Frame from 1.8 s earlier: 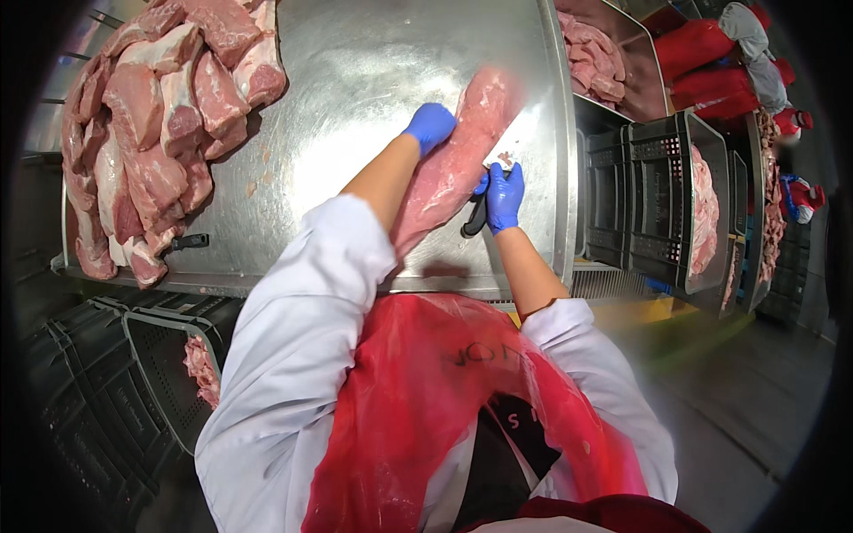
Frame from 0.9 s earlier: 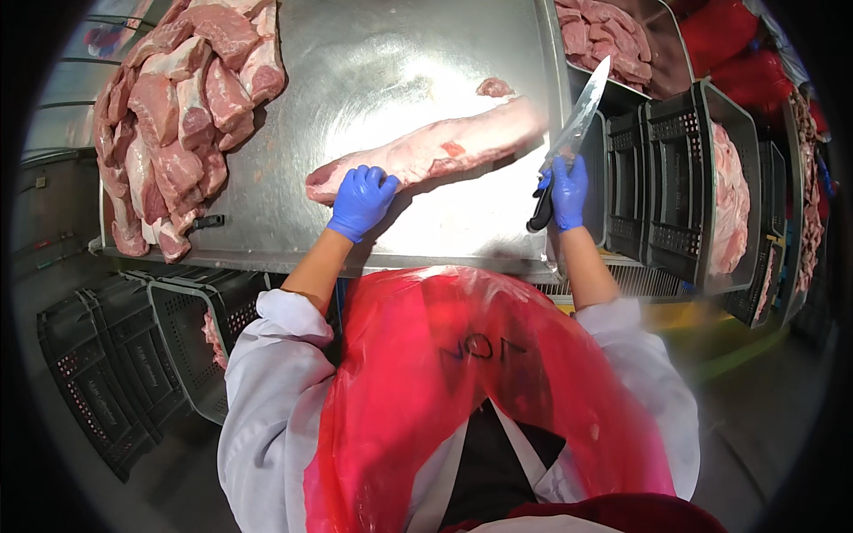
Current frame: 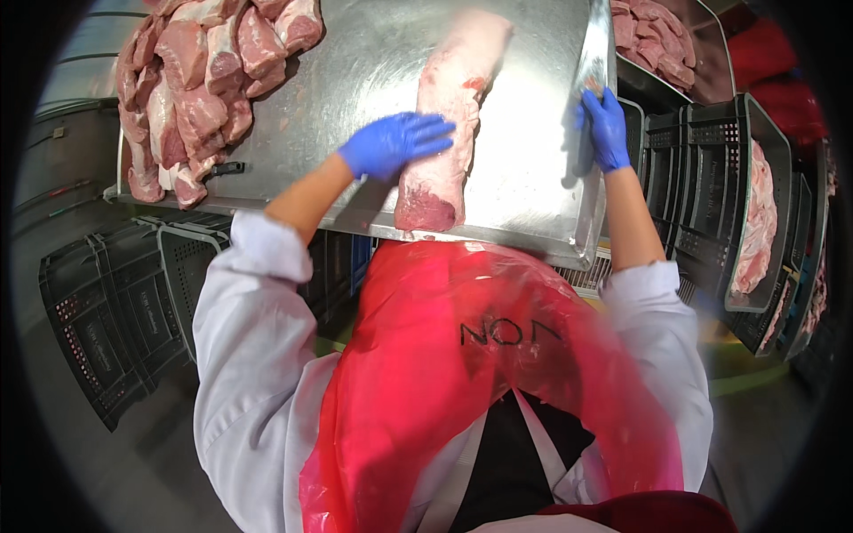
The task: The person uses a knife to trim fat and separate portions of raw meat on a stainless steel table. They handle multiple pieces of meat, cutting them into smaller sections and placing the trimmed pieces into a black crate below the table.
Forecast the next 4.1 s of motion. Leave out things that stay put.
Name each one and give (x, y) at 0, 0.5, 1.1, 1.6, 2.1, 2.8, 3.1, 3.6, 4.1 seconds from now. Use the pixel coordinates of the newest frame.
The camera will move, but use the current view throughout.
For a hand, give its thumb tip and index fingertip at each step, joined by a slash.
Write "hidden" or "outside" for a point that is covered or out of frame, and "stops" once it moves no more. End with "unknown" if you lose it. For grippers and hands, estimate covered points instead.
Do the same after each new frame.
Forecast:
large knife with black handle: (590, 73) (640, 183) (592, 122) (589, 123) (550, 148) (545, 109) (540, 110) (510, 142) (537, 156)
long pork loin: (446, 123) (471, 111) (454, 105) (461, 96) (461, 106) (469, 103) (467, 104) stops
left hand: (404, 163)/(452, 147) (485, 146)/(489, 98) (526, 131)/(512, 95) (550, 106)/(545, 103) (545, 92)/(536, 90) (552, 81)/(542, 78) (556, 76)/(547, 75) (551, 62)/(545, 62) (488, 56)/(473, 56)
right hand: (585, 92)/(583, 93) (625, 199)/(624, 195) (580, 140)/(616, 119) (577, 142)/(615, 126) (542, 170)/(566, 139) (533, 119)/(558, 97) (527, 119)/(552, 97) (509, 143)/(535, 109) (530, 181)/(553, 147)

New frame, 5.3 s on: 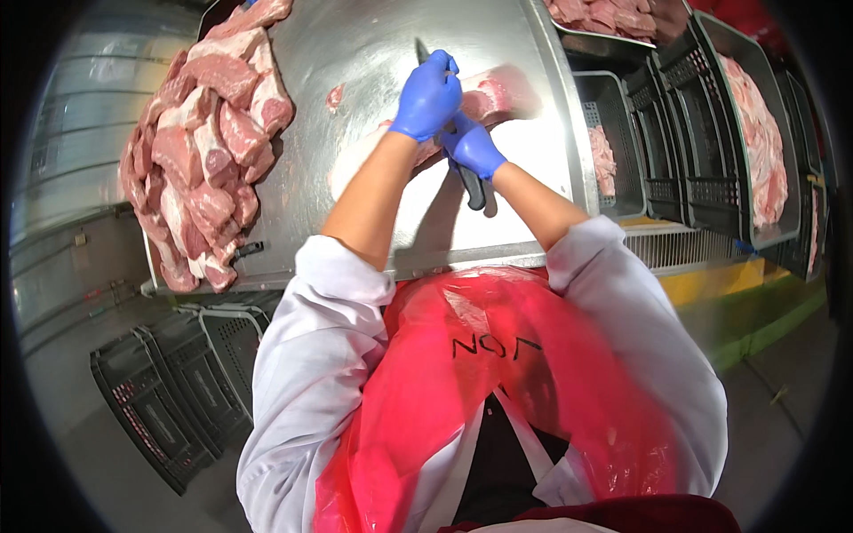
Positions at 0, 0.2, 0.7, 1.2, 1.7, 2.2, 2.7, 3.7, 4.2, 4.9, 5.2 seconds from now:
large knife with black handle: (448, 131) (453, 181) (411, 148) (394, 203) (366, 194) (339, 200) (362, 240) (553, 223) (526, 190) (456, 225) (416, 206)
long pork loin: (424, 133) (436, 136) (438, 120) (435, 122) (435, 126) (419, 122) stops
wide strip of pork fat: hidden hidden (416, 122) (419, 121) (418, 118) (396, 104) (280, 145) (394, 224) (361, 222) (385, 233) (388, 230)
left hand: (446, 77)/(446, 73) (447, 81)/(450, 75) (474, 87)/(469, 81) (453, 109)/(446, 100) (437, 129)/(432, 120) (357, 120)/(347, 112) (133, 208)/(133, 210) (441, 219)/(422, 205) (399, 207)/(394, 197) (416, 229)/(414, 224) (427, 230)/(425, 228)
right hand: (447, 153)/(448, 112) (445, 184)/(442, 153) (413, 176)/(413, 141) (390, 210)/(393, 183) (367, 215)/(369, 182) (334, 214)/(337, 197) (376, 253)/(364, 221) (561, 245)/(561, 213) (541, 226)/(535, 194) (492, 243)/(472, 219) (448, 222)/(423, 200)

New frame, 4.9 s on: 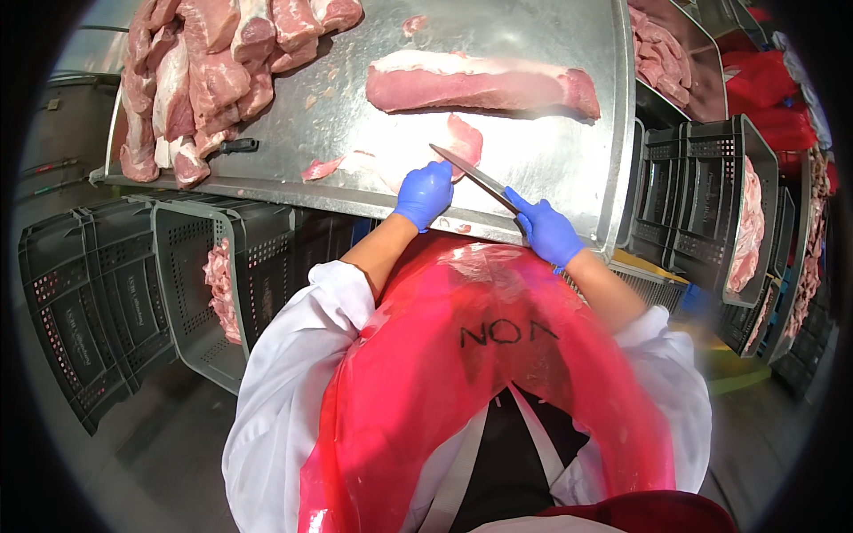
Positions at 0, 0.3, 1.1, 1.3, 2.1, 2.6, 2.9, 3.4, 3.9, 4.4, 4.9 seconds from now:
large knife with black handle: (493, 189) (458, 156) (487, 158) (484, 144) (517, 213) (617, 234) (659, 187) (574, 108) (581, 114) (564, 128) (602, 137)
long pork loin: (482, 85) (482, 85) (482, 85) (482, 85) (482, 85) (482, 85) (482, 85) (482, 85) (482, 85) (487, 86) (498, 126)
wide strip of pork fat: (400, 173) (404, 172) (398, 153) (422, 176) (618, 101) (645, 199) hidden hidden hidden hidden hidden
small lean meat offcut: hidden hidden hidden (503, 188) (503, 188) (503, 188) (440, 191) hidden hidden hidden hidden
left hand: (446, 180)/(444, 174) (459, 184)/(454, 181) (416, 149)/(417, 142) (458, 190)/(461, 185) (754, 141)/(768, 111) (517, 126)/(522, 105) (458, 194)/(456, 190) (192, 212)/(190, 217) (323, 61)/(329, 28) (433, 105)/(449, 55) (541, 97)/(525, 84)
right hand: (522, 219)/(511, 190) (483, 184)/(468, 154) (512, 184)/(504, 155) (499, 165)/(489, 135) (537, 234)/(524, 212) (632, 254)/(610, 249) (667, 207)/(647, 202) (575, 111)/(594, 89) (578, 124)/(592, 99) (564, 144)/(579, 118) (596, 150)/(619, 124)

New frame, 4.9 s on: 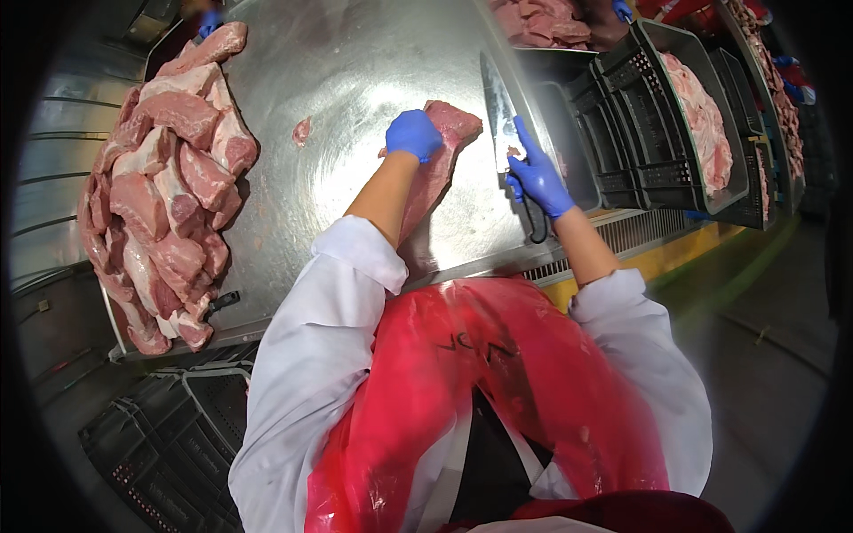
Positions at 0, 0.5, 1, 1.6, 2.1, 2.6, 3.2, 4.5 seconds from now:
large knife with black handle: (508, 144) (455, 159) (456, 170) (446, 186) (436, 189) (414, 211) (396, 232) (331, 262)
long pork loin: (420, 180) (411, 182) (409, 184) (403, 188) (402, 190) (389, 195) (381, 205) (288, 315)
thin strip of fat trimming: hidden hidden hidden (388, 154) (389, 156) (386, 151) (380, 142) (299, 201)
left hand: (439, 135)/(420, 131) (420, 130)/(416, 134) (409, 129)/(408, 133) (402, 117)/(404, 125) (397, 107)/(399, 111) (390, 93)/(391, 97) (361, 84)/(365, 86) (191, 156)/(194, 159)
right hand: (508, 160)/(518, 120) (459, 162)/(446, 130) (460, 173)/(443, 139) (453, 191)/(436, 155) (440, 191)/(422, 156) (424, 220)/(410, 181) (393, 233)/(388, 201) (329, 261)/(323, 227)

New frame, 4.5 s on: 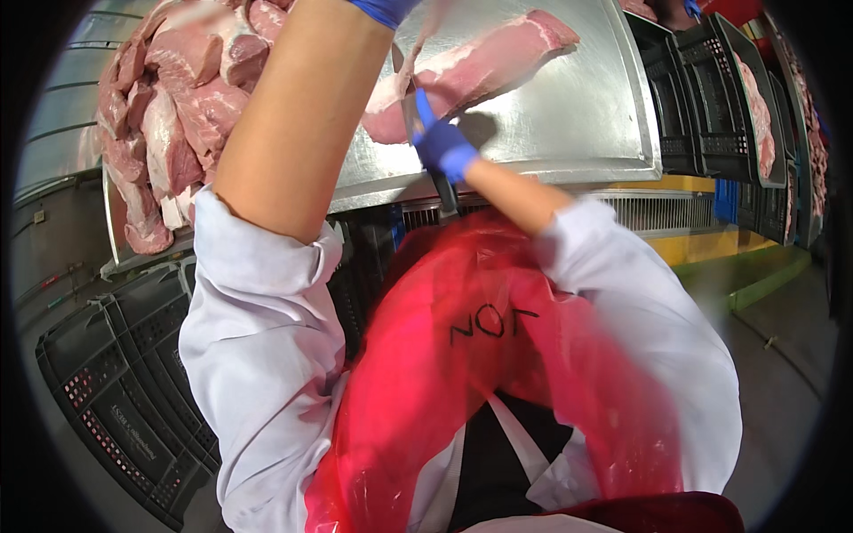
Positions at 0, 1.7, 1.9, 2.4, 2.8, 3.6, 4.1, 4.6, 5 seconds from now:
large knife with black handle: (417, 131) (630, 148) (628, 138) (551, 57) (557, 49) (540, 84) (541, 83) (515, 20) (519, 15)
long pork loin: (469, 73) (458, 60) (468, 60) (486, 62) (475, 67) (475, 51) (445, 54) (473, 75) (482, 85)
thin strip of fat trimming: (420, 40) (655, 118) hidden hidden hidden hidden hidden hidden hidden
long strip of fat and sinew: hidden hidden hidden hidden hidden (503, 12) (421, 20) (421, 20) (442, 34)
left hand: outside (470, 22)/(449, 6) (460, 29)/(440, 25) (517, 30)/(510, 33) (507, 24)/(500, 23) (515, 0)/(510, 2) (398, 13)/(389, 2) (433, 110)/(418, 81) (453, 36)/(449, 33)
right hand: (417, 128)/(418, 92) (624, 159)/(626, 137) (623, 147)/(626, 128) (536, 62)/(548, 54) (544, 57)/(557, 47) (542, 81)/(539, 47) (546, 98)/(541, 60) (521, 35)/(517, 5) (519, 17)/(514, 19)

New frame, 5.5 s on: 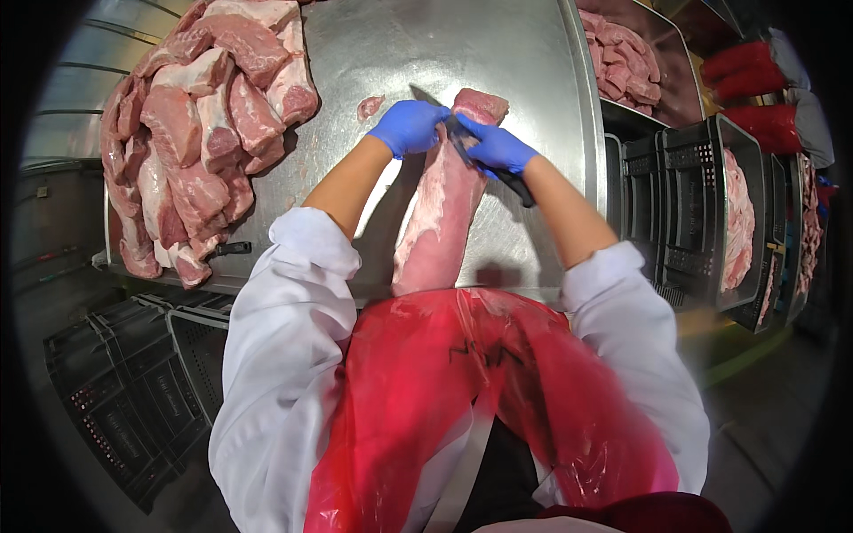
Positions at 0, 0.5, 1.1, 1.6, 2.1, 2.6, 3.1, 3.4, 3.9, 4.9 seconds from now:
large knife with black handle: (467, 144) (507, 177) (488, 173) (510, 211) (447, 217) (469, 278) (447, 303) (447, 164) (458, 141) (474, 144)
long pork loin: (446, 197) (446, 198) (449, 203) (448, 205) (440, 204) (435, 208) (421, 198) (421, 198) (421, 198) (427, 191)
long strip of fat and sinew: (440, 133) (446, 138) (449, 151) (443, 161) (430, 194) (377, 248) (184, 368) (196, 398) (240, 383) hidden
left hand: (434, 133)/(438, 123) (441, 127)/(447, 122) (453, 127)/(461, 118) (451, 120)/(460, 110) (458, 119)/(472, 105) (329, 105)/(344, 73) (118, 438)/(106, 432) (159, 476)/(156, 475) (349, 203)/(334, 186) (432, 148)/(426, 160)
right hand: (472, 151)/(460, 115) (509, 183)/(484, 147) (495, 180)/(465, 150) (518, 213)/(481, 185) (477, 233)/(445, 197) (487, 277)/(448, 246) (461, 303)/(422, 288) (433, 184)/(420, 140) (457, 146)/(464, 108) (470, 162)/(483, 132)

